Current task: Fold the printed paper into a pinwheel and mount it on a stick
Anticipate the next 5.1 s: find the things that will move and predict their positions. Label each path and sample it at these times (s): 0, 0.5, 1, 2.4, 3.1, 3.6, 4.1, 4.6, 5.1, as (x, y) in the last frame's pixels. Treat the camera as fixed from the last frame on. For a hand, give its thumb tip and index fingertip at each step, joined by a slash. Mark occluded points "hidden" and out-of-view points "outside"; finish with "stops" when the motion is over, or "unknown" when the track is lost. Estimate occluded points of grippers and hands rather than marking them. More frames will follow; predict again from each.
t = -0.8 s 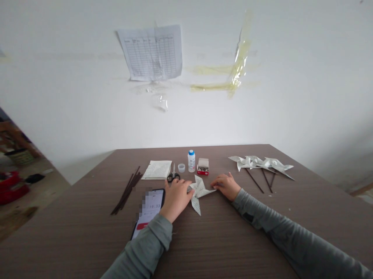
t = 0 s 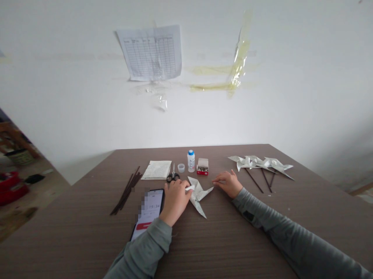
printed paper pinwheel: (197, 194) (197, 191) (198, 190) (202, 192) (202, 191) (202, 190) (204, 191) stops
small metal thumbtack: (213, 183) (211, 181) (202, 194) (206, 193) (205, 191) (205, 191) hidden hidden hidden
left hand: (186, 190)/(189, 190) (187, 189)/(188, 189) (189, 188)/(190, 188) (194, 191)/(196, 192) (197, 192)/(199, 191) (198, 192)/(200, 191) (198, 193)/(201, 192) (200, 194)/(201, 194) (201, 193)/(202, 193)
right hand: (214, 182)/(211, 185) (209, 181)/(209, 183) (202, 194)/(201, 194) (204, 193)/(205, 194) (205, 192)/(203, 193) (205, 193)/(206, 192) (205, 195)/(204, 191) stops

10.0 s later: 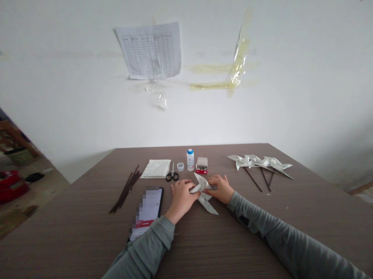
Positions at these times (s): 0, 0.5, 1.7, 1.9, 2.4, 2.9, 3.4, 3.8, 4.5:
left hand: (197, 194)/(197, 191) (192, 195)/(193, 190) (187, 197)/(189, 188) (168, 182)/(170, 179) (134, 181)/(137, 182) (133, 181)/(134, 183) (130, 182)/(133, 184) (131, 183)/(133, 184) (149, 184)/(153, 189)
right hand: (203, 192)/(203, 192) (203, 189)/(202, 185) (215, 195)/(208, 184) stops

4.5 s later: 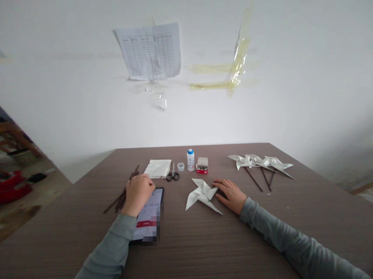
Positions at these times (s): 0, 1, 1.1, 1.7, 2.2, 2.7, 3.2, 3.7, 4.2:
printed paper pinwheel: (202, 194) (202, 194) (202, 194) (202, 194) (202, 193) (206, 193) (212, 192) (213, 192) hidden
thin brown stick: (153, 181) (186, 191) (185, 193) (188, 193) (190, 192) (191, 191) (193, 193) (194, 194) (197, 194)
left hand: (149, 184)/(153, 188) (177, 193)/(182, 191) (175, 195)/(179, 195) (178, 199)/(181, 203) (184, 196)/(187, 194) (184, 197)/(191, 193) (187, 198)/(194, 195) (188, 200)/(191, 201) (188, 197)/(192, 201)
right hand: (214, 195)/(209, 186) (216, 194)/(209, 186) (217, 194)/(209, 185) (210, 186)/(206, 183) (204, 193)/(202, 185) (209, 193)/(208, 189) (215, 193)/(214, 192) (216, 193)/(214, 191) unknown

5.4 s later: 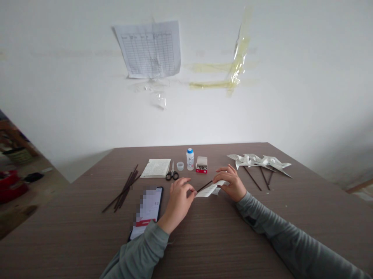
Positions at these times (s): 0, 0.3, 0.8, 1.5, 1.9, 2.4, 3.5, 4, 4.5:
thin brown stick: (202, 188) (202, 188) (202, 188) (196, 196) (195, 197) (195, 196) hidden hidden hidden
right hand: (215, 183)/(212, 185) (214, 183)/(212, 184) (212, 183)/(209, 181) (209, 189)/(210, 189) (207, 191)/(210, 191) (208, 192)/(209, 191) (211, 192)/(206, 190) (210, 191)/(206, 188) (208, 193)/(205, 190)

